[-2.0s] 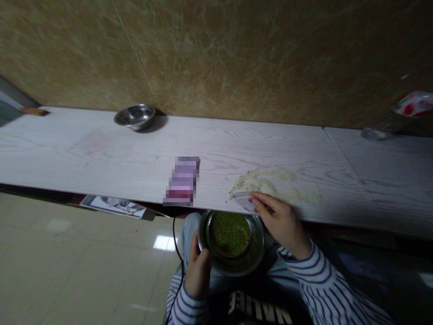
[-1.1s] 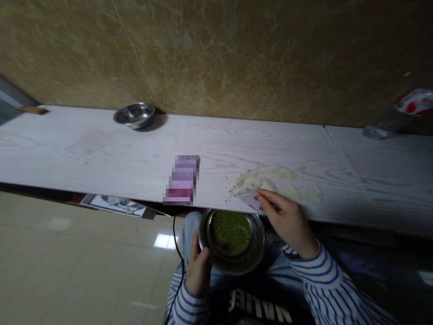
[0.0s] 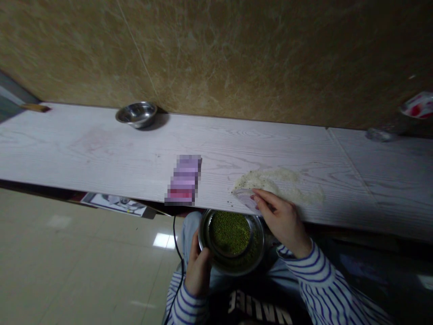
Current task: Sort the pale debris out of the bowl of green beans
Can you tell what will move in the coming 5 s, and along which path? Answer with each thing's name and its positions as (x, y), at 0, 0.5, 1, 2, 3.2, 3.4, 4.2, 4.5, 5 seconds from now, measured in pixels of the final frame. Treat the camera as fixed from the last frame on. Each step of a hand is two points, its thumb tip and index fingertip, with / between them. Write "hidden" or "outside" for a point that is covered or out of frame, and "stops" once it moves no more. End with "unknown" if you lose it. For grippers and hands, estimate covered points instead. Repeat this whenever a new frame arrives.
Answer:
clear plastic scraper: (248, 199) (243, 199) (247, 197) (245, 198) (237, 206) (254, 203) (261, 199) (274, 195) (258, 190)
right hand: (256, 198)/(249, 191) (253, 199)/(246, 191) (255, 197)/(248, 189) (254, 196)/(247, 189) (248, 205)/(239, 200) (265, 203)/(258, 195) (271, 200)/(264, 192) (281, 195)/(276, 187) (267, 189)/(261, 181)

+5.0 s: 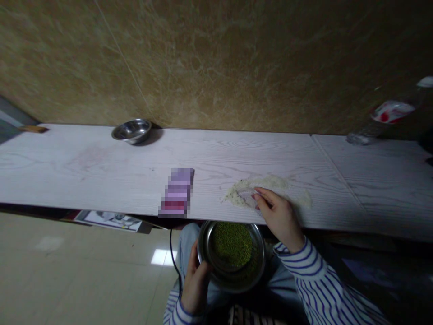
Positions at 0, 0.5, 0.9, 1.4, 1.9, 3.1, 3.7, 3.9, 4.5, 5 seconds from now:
clear plastic scraper: (249, 198) (253, 202) (248, 206) (250, 210) (251, 210) (241, 215) (250, 210) (243, 212) (243, 214) (245, 211)
right hand: (257, 196)/(251, 189) (262, 202)/(256, 195) (258, 207)/(252, 200) (259, 210)/(253, 203) (261, 210)/(255, 203) (252, 215)/(246, 208) (258, 210)/(252, 203) (253, 212)/(247, 204) (253, 214)/(248, 207) (254, 210)/(249, 203)

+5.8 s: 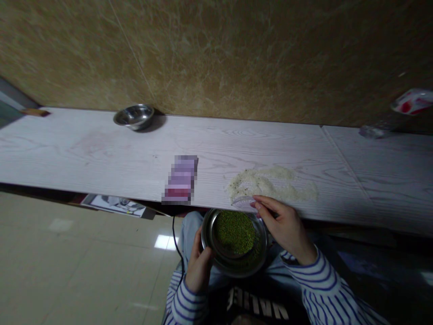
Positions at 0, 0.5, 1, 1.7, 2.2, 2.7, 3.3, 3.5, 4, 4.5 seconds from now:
clear plastic scraper: (245, 203) (242, 203) (248, 200) (241, 200) (240, 198) (246, 200) (240, 198) (252, 198) (267, 195) (258, 196)
right hand: (257, 205)/(250, 198) (253, 204)/(247, 197) (257, 200)/(252, 193) (252, 200)/(245, 193) (250, 199)/(243, 192) (255, 201)/(249, 193) (252, 199)/(245, 192) (262, 199)/(256, 191) (274, 194)/(270, 187) (265, 195)/(260, 189)

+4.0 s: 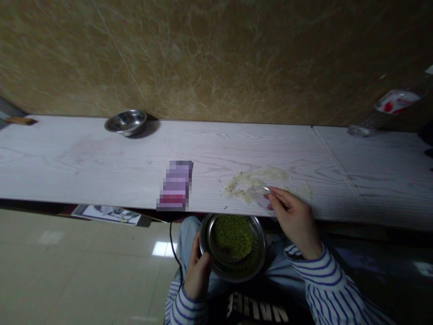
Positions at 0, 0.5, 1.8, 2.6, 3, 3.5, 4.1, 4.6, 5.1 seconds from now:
clear plastic scraper: (262, 197) (253, 198) (240, 204) (258, 192) (249, 195) (246, 198) (244, 204) stops
right hand: (269, 196)/(265, 189) (260, 197)/(255, 191) (250, 202)/(243, 196) (265, 190)/(261, 184) (257, 193)/(253, 187) (254, 197)/(249, 190) (254, 203)/(248, 197) stops

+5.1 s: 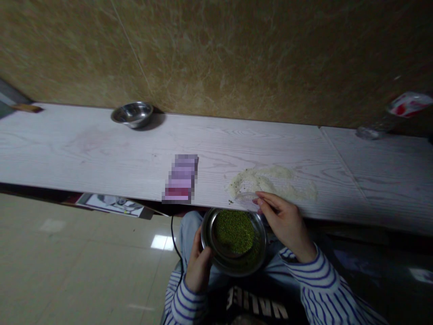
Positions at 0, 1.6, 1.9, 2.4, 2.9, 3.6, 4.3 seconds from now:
clear plastic scraper: (250, 200) (276, 200) (269, 200) (249, 200) (278, 191) (264, 183) (279, 187)
right hand: (258, 200)/(252, 194) (284, 201)/(281, 191) (278, 203)/(273, 194) (261, 202)/(252, 194) (286, 192)/(281, 184) (274, 182)/(269, 176) (287, 186)/(282, 180)

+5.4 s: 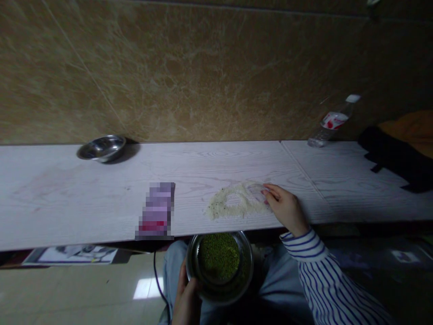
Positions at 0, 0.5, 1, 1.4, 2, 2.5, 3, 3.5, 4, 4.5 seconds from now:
clear plastic scraper: (257, 193) (257, 198) (274, 189) (278, 186) (265, 198) (247, 199) (229, 204) (232, 185) (216, 194) (225, 201)
pile of pale rice grains: (241, 200) (241, 199) (242, 198) (243, 198) (242, 199) (235, 198) (236, 199) (231, 201) stops
right hand: (265, 192)/(260, 186) (263, 199)/(258, 192) (279, 188)/(277, 183) (286, 186)/(282, 180) (273, 198)/(268, 191) (257, 199)/(250, 193) (238, 204)/(230, 198) (238, 182)/(233, 178) (223, 189)/(217, 188) (232, 197)/(225, 193)

